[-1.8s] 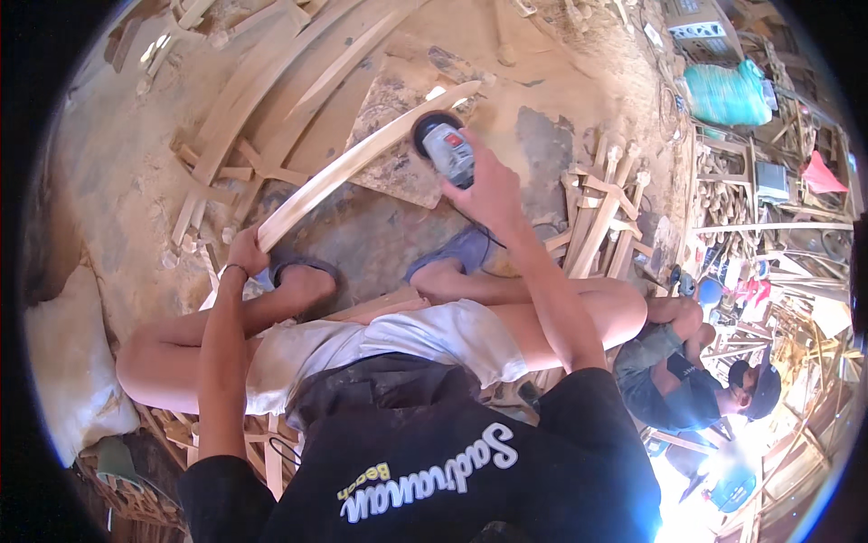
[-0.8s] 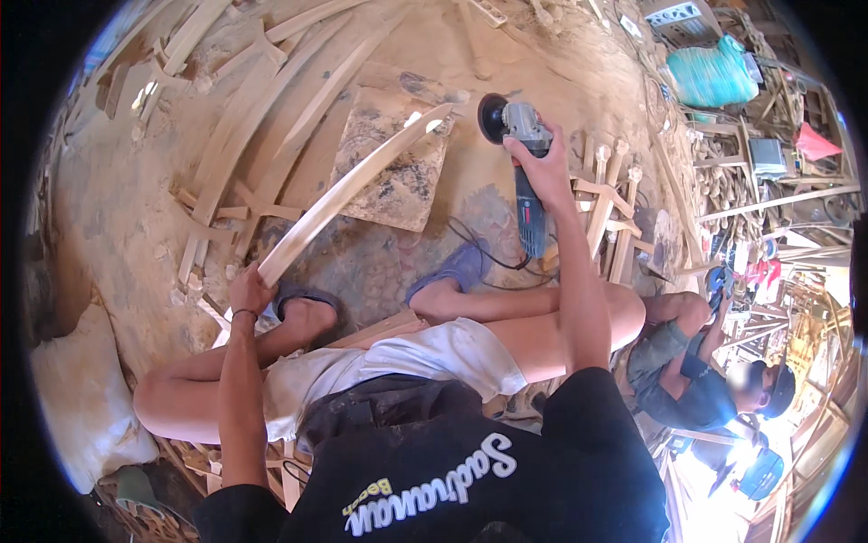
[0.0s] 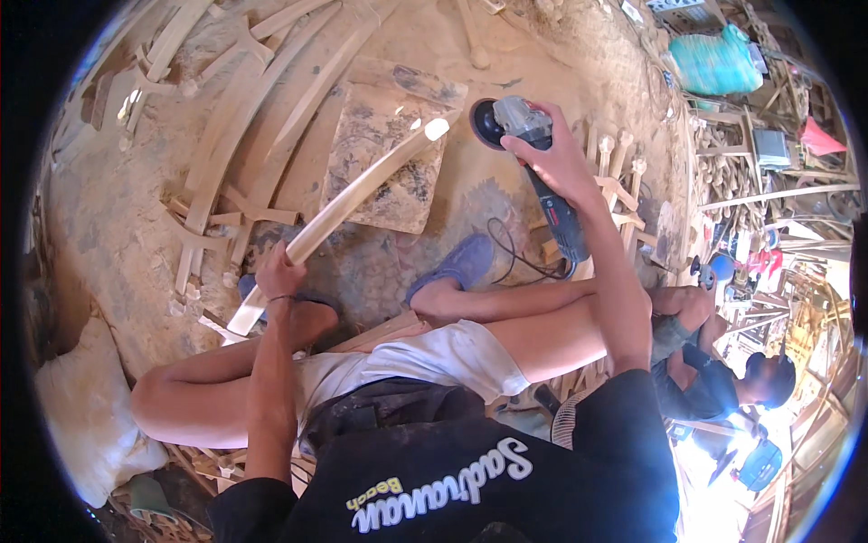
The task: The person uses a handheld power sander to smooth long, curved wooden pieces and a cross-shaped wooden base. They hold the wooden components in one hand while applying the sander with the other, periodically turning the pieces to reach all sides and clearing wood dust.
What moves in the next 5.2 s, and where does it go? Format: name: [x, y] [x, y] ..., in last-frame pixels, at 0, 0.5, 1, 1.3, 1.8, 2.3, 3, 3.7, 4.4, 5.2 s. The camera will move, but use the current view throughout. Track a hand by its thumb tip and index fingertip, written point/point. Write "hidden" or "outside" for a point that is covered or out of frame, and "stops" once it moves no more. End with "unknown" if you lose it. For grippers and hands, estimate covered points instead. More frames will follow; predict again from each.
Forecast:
angle grinder with sanding disc: [540, 170] [547, 172] [517, 191] [490, 199] [511, 210] [507, 194] [528, 218] [526, 219] [519, 205] [511, 211]
pale wooden sword: [332, 217] [333, 215] [336, 209] [329, 213] [329, 191] [337, 179] [385, 118] [379, 220] hidden hidden
left hand: [298, 253]/[288, 251] [292, 257]/[286, 253] [294, 254]/[286, 252] [295, 254]/[283, 250] [365, 169]/[353, 149] [153, 17]/[155, 10] [363, 87]/[415, 66] [397, 201]/[419, 154] unknown
right hand: [508, 136]/[532, 106] [507, 133]/[522, 105] [498, 155]/[529, 135] [483, 160]/[518, 152] [532, 163]/[558, 166] [536, 151]/[558, 157] [558, 168]/[572, 165] [557, 169]/[567, 170] [546, 156]/[563, 153] [536, 162]/[557, 155]

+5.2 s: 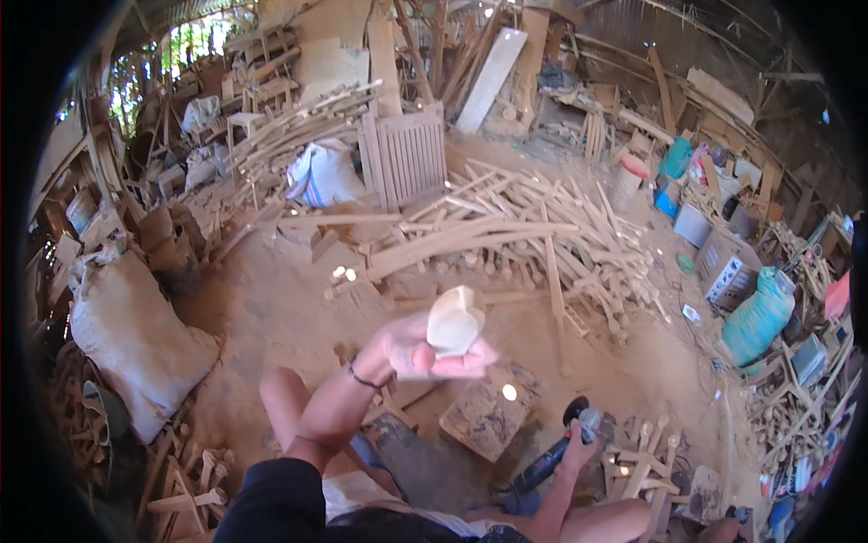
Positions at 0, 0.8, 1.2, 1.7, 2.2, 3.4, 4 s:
pale wooden sword: [454, 326] [461, 416] [463, 418] [462, 423] [480, 366] [479, 266] [477, 254]
left hand: [412, 355]/[435, 350] [422, 450]/[447, 410] [424, 449]/[449, 408] [424, 454]/[451, 418] [447, 396]/[463, 374] [490, 282]/[480, 267] [490, 268]/[476, 263]

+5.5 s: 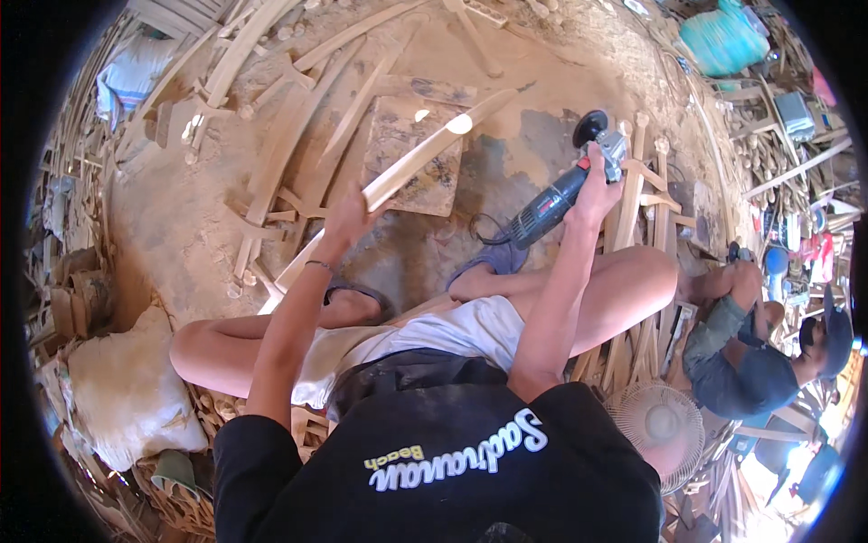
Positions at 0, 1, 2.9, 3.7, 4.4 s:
angle grinder with sanding disc: [564, 193] [447, 196] [500, 207] [527, 202] [456, 201]
pale wooden sword: [380, 190] [368, 225] stops
left hand: [390, 200]/[359, 190] [355, 248]/[339, 238] [339, 251]/[335, 237] [349, 224]/[342, 240] [341, 220]/[339, 241]
right hand: [592, 142]/[604, 147] [438, 214]/[454, 168] [485, 170]/[517, 167] [518, 159]/[550, 160] [441, 214]/[465, 174]

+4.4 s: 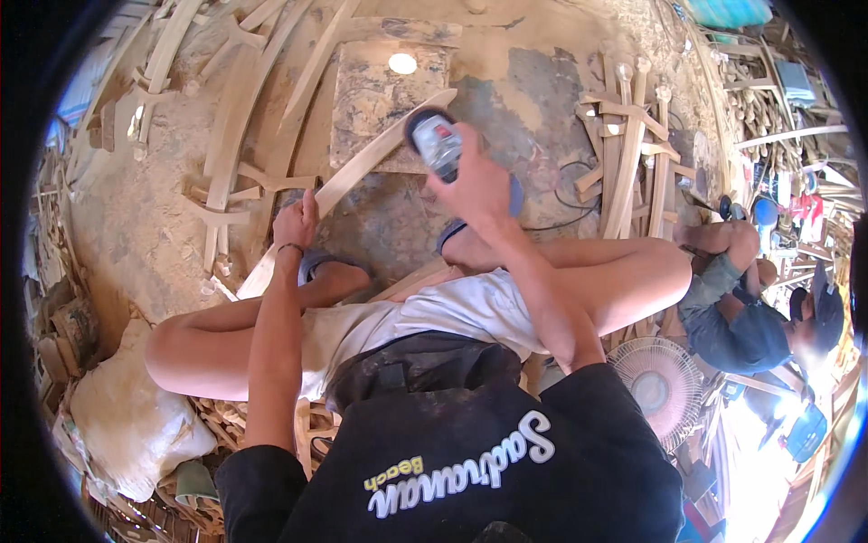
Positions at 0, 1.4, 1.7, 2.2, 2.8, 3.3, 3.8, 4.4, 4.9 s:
angle grinder with sanding disc: [448, 157] [507, 131] [464, 152] [413, 181] [515, 134] [423, 179] [509, 118] [497, 135] [348, 190]
pale wooden sword: [339, 186] [336, 186] [330, 196] [335, 190] [328, 189] [325, 189] [333, 188] [329, 197] [332, 204]
left hand: [312, 188]/[312, 210] [306, 185]/[308, 206] [285, 201]/[293, 217] [290, 206]/[299, 222] [282, 212]/[282, 224] [278, 220]/[276, 224] [280, 218]/[278, 224] [282, 210]/[286, 222] [286, 216]/[290, 225]
right hand: [430, 174]/[457, 124] [483, 132]/[531, 105] [445, 162]/[484, 116] [406, 205]/[423, 151] [489, 137]/[535, 103] [419, 201]/[434, 148] [487, 120]/[523, 88] [473, 140]/[513, 99] [349, 211]/[345, 158]

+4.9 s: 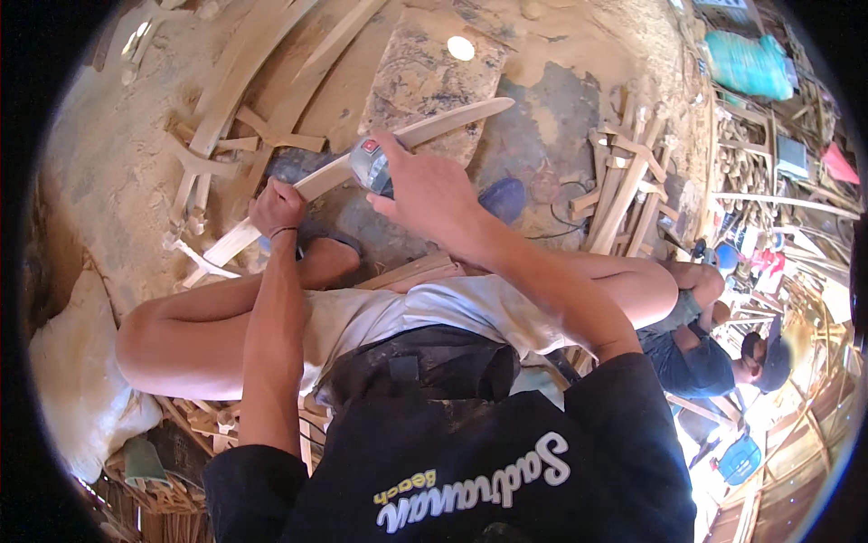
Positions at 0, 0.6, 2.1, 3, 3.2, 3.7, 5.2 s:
angle grinder with sanding disc: [382, 168] [582, 185] [624, 187] [463, 157] [570, 148] [497, 156] [650, 193]
pale wooden sword: [334, 174] [337, 168] [408, 132] [380, 142] [397, 129] [382, 134] [408, 117]
left hand: [282, 177]/[282, 188] [276, 180]/[276, 188] [315, 199]/[295, 169] [314, 203]/[307, 182] [307, 194]/[292, 199] [292, 176]/[280, 220] [310, 157]/[292, 144]
right hand: [379, 192]/[388, 132] [549, 118]/[579, 101] [649, 140]/[654, 136] [444, 163]/[472, 117] [543, 132]/[589, 109] [471, 158]/[521, 107] [679, 147]/[682, 143]

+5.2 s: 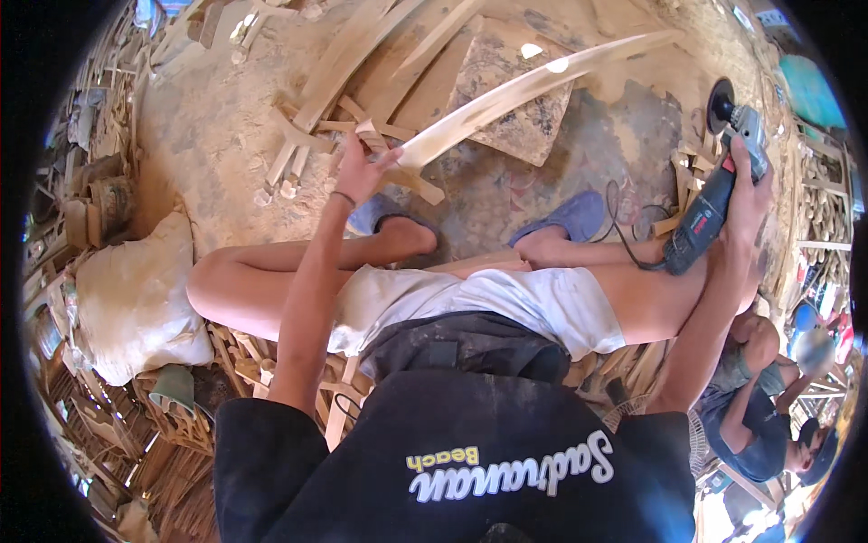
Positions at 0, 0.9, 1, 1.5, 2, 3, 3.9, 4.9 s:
angle grinder with sanding disc: [713, 193] [736, 223] [736, 232] [734, 237] [720, 211] [701, 193] [604, 171] [538, 145]
pale wooden sword: [481, 111] [532, 86] [572, 91] [711, 51] stops
rough wooden sword with brown crossguard: [404, 75] [404, 75] [404, 75] [404, 75] [404, 75] [473, 51] [496, 55] [501, 64]
left hand: [394, 140]/[380, 130] [440, 159]/[430, 147] [509, 139]/[501, 128] [627, 56]/[621, 44] [359, 166]/[334, 159] [441, 193]/[455, 195] [509, 188]/[498, 185] [518, 216]/[508, 192]
right hand: [733, 136]/[742, 140] [775, 197]/[783, 212] [772, 205]/[778, 222] [773, 215]/[771, 215] [755, 175]/[762, 179] [720, 151]/[743, 161] [584, 143]/[632, 118] [523, 156]/[547, 112]

